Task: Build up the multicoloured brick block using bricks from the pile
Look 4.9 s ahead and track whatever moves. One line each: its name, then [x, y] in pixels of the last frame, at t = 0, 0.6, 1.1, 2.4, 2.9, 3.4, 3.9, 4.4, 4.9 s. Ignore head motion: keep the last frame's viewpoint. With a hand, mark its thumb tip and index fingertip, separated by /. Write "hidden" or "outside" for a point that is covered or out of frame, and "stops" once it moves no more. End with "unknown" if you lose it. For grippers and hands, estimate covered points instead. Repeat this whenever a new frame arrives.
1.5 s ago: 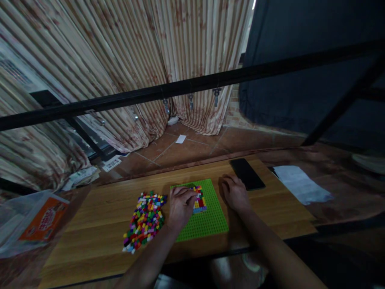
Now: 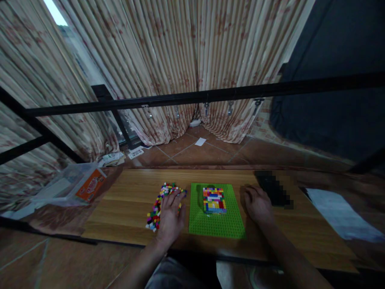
left hand: [182, 204]/[186, 194] [143, 223]/[148, 218] [149, 232]/[152, 222] [215, 197]/[218, 199] [220, 194]/[222, 193] [218, 194]/[221, 192] [218, 195]/[221, 193] [197, 203]/[200, 195] [160, 202]/[163, 199]

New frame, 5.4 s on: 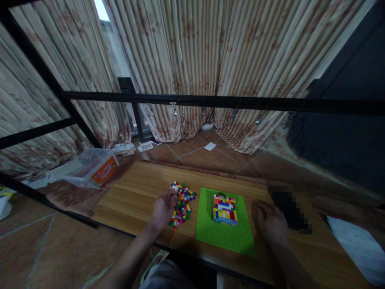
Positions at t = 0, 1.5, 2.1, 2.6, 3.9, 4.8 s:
small white brick: hidden hidden hidden hidden [156, 222] [214, 213]
left hand: [173, 196]/[178, 196] [234, 205]/[234, 210] [230, 211]/[237, 205] [228, 214]/[238, 205] [152, 226]/[156, 222] [211, 214]/[216, 216]

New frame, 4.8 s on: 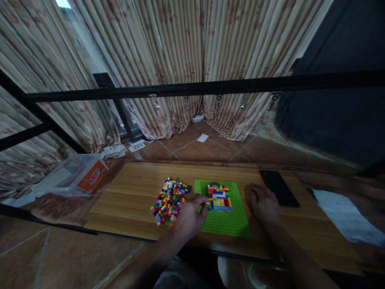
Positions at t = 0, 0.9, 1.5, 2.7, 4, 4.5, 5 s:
left hand: [205, 205]/[210, 206] [218, 195]/[219, 197] [217, 196]/[217, 200] [145, 180]/[147, 177] [155, 174]/[152, 171] stops
right hand: [253, 193]/[252, 190] [253, 192]/[251, 189] [253, 192]/[251, 189] [257, 195]/[255, 192] [196, 207]/[190, 203] [221, 196]/[221, 195] [222, 194]/[220, 193]

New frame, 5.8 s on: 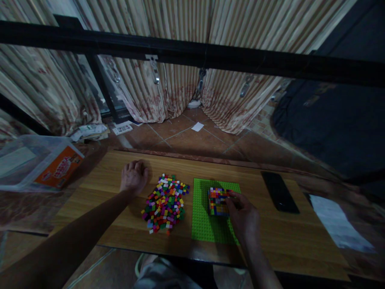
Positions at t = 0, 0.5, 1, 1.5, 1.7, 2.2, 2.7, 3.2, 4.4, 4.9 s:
small orange brick: [168, 233] [168, 233] hidden hidden hidden hidden [209, 220] [230, 208] [227, 200] hidden
right hand: [228, 198]/[228, 194] [213, 215]/[209, 210] [167, 235]/[164, 240] [171, 237]/[163, 237] [170, 236]/[163, 238] [179, 231]/[174, 233] [212, 223]/[210, 215] [232, 210]/[230, 207] [228, 200]/[228, 196] [228, 203]/[229, 196]

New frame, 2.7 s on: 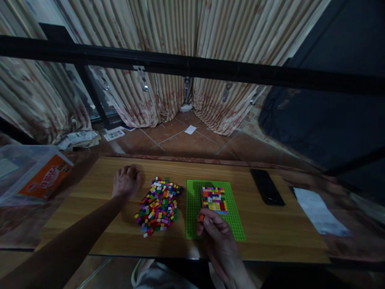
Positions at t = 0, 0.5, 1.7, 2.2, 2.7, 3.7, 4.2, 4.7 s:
small orange brick: [201, 218] [222, 205] [219, 198] hidden hidden hidden hidden hidden
right hand: [204, 220]/[202, 213] [223, 207]/[221, 204] [219, 199]/[220, 194] [220, 202]/[221, 194] [181, 224]/[174, 222] [190, 220]/[181, 217] [227, 201]/[224, 198] [223, 196]/[224, 193]

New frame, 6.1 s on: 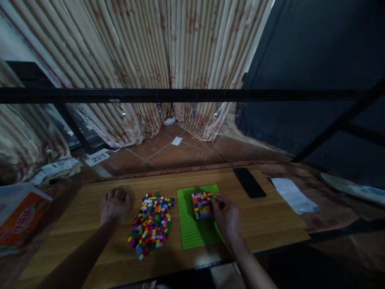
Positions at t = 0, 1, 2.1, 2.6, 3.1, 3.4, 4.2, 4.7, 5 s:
right hand: [214, 199]/[213, 196] [173, 225]/[169, 227] [214, 202]/[211, 199] [216, 202]/[213, 198] [216, 201]/[215, 197] [214, 200]/[215, 195] [213, 200]/[214, 195] [173, 218]/[165, 216] [171, 218]/[165, 217]

